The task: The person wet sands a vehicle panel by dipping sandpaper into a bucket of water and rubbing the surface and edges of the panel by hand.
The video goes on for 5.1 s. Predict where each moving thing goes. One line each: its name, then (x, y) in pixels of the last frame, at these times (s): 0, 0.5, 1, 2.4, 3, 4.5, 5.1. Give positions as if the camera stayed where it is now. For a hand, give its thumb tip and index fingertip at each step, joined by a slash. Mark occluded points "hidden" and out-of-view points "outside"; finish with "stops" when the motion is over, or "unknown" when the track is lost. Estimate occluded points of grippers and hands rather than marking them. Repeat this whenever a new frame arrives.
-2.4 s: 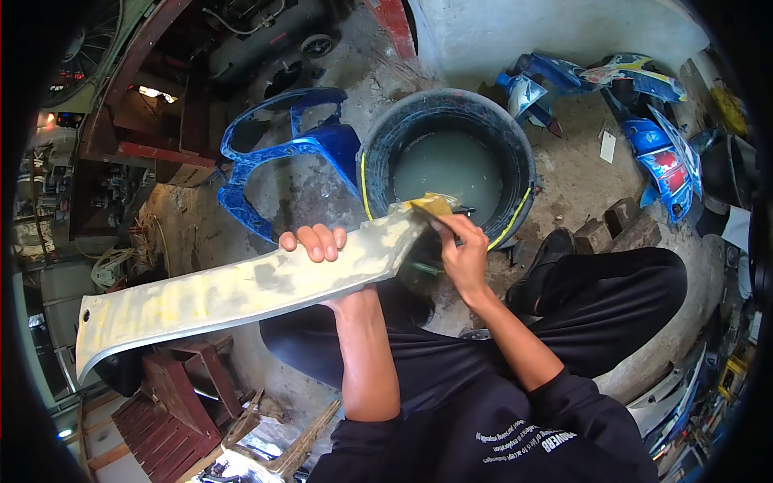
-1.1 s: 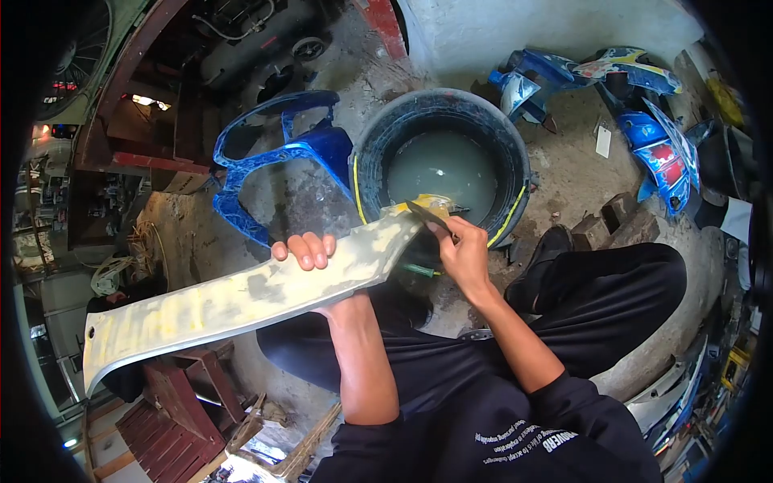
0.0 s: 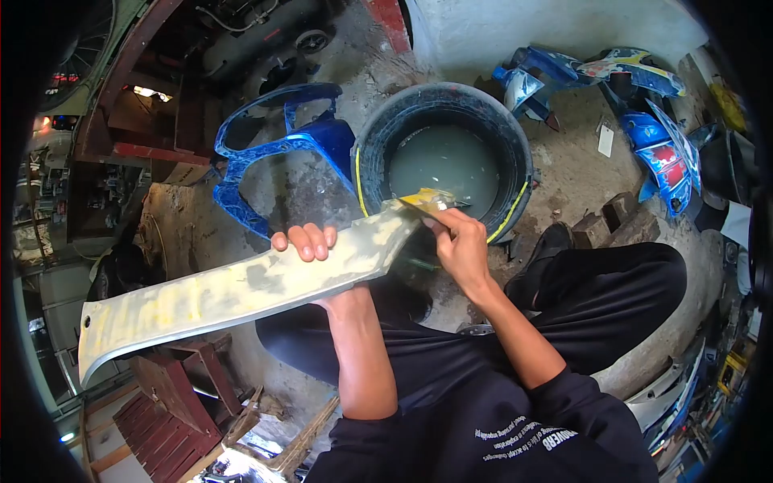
right hand: (441, 224)/(433, 213) (440, 219)/(432, 209) (441, 216)/(437, 206) (430, 226)/(429, 219) (425, 228)/(429, 237) (421, 229)/(432, 254) (420, 230)/(427, 249)

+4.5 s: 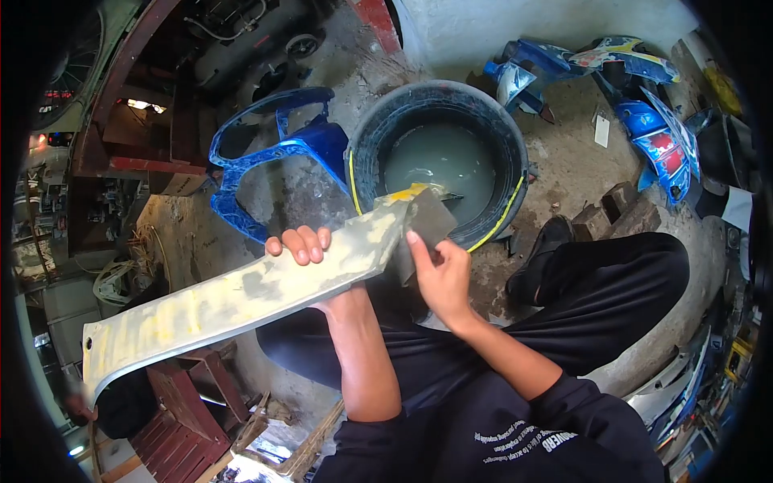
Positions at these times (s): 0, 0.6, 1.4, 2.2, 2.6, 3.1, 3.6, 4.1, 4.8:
grey sandpaper with tan backing: (430, 220) (428, 219) (436, 203) (424, 217) (421, 210) (418, 209) (421, 191) (432, 189) (434, 188)
right hand: (416, 230)/(429, 255) (415, 231)/(423, 250) (421, 218)/(427, 232) (410, 236)/(415, 245) (412, 225)/(419, 231) (411, 222)/(422, 231) (420, 213)/(430, 220) (423, 210)/(433, 215) (428, 206)/(440, 216)

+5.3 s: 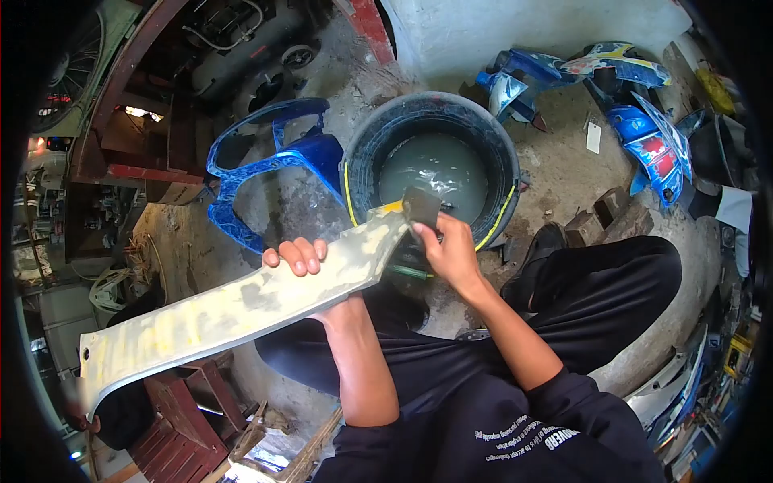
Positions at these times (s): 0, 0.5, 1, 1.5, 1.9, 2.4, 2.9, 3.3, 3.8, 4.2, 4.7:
grey sandpaper with tan backing: (422, 209) (418, 213) (424, 205) (411, 222) (413, 220) (423, 204) (407, 224) (414, 214) (421, 223) (410, 239) (420, 224)
right hand: (418, 223)/(424, 227) (414, 231)/(414, 228) (417, 228)/(418, 228) (409, 239)/(406, 231) (410, 239)/(409, 233) (420, 226)/(425, 229) (406, 239)/(408, 235) (410, 232)/(418, 237) (409, 242)/(408, 239) (399, 257)/(399, 255) (402, 251)/(400, 247)

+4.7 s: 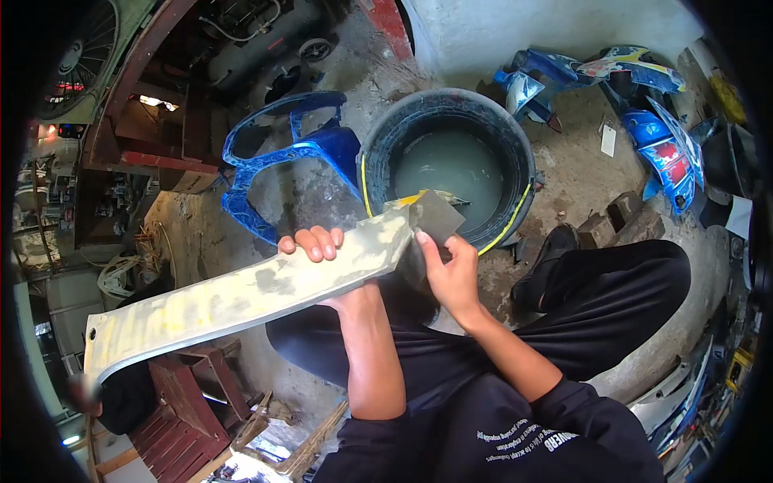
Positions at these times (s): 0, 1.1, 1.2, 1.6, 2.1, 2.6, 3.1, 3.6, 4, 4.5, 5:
grey sandpaper with tan backing: (437, 217) (413, 248) (430, 221) (436, 213) (410, 246) (442, 211) (422, 235) (436, 240) (442, 222) (426, 261) (436, 219)
right hand: (418, 243)/(416, 240) (408, 264)/(407, 256) (418, 243)/(417, 242) (422, 233)/(425, 239) (407, 263)/(407, 256) (426, 235)/(428, 236) (416, 254)/(418, 251) (421, 257)/(422, 258) (424, 249)/(426, 263) (411, 268)/(414, 284) (422, 245)/(419, 246)

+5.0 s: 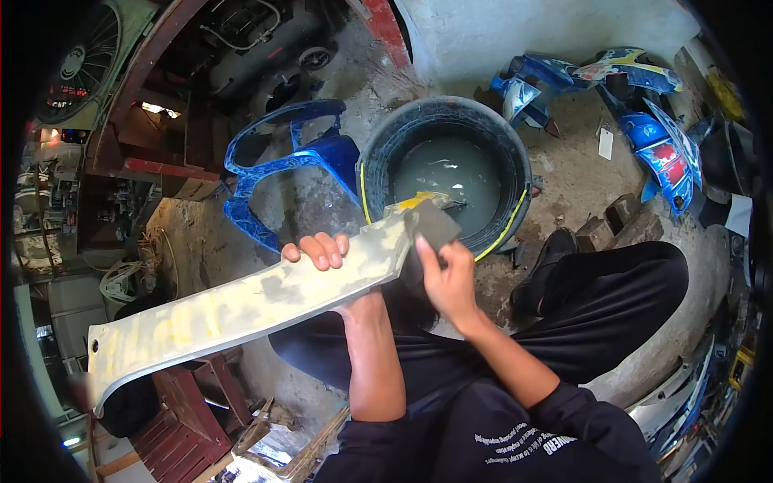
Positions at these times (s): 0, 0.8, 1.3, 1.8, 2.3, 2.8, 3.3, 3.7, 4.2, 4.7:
long grey and yellow vehicle panel: (260, 303) (258, 305) (257, 305) (251, 297) (251, 298) (251, 299) (250, 301) (252, 299) (242, 298) (226, 302)
grey sandpaper with tan backing: (432, 226) (414, 263) (395, 253) (414, 226) (409, 235) (384, 255) (393, 260) (345, 278) (333, 285) (325, 304)
left hand: (280, 280)/(295, 256) (282, 282)/(297, 259) (283, 279)/(297, 258) (283, 269)/(303, 251) (289, 263)/(309, 258) (293, 261)/(306, 255) (293, 262)/(308, 259) (297, 254)/(307, 255) (311, 258)/(320, 252) (314, 261)/(325, 254)
right hand: (418, 252)/(416, 252) (405, 285)/(403, 275) (405, 280)/(390, 262) (415, 252)/(400, 230) (409, 260)/(396, 237) (401, 287)/(374, 266) (400, 286)/(379, 270) (365, 317)/(335, 304) (360, 328)/(313, 308) (352, 333)/(302, 310)

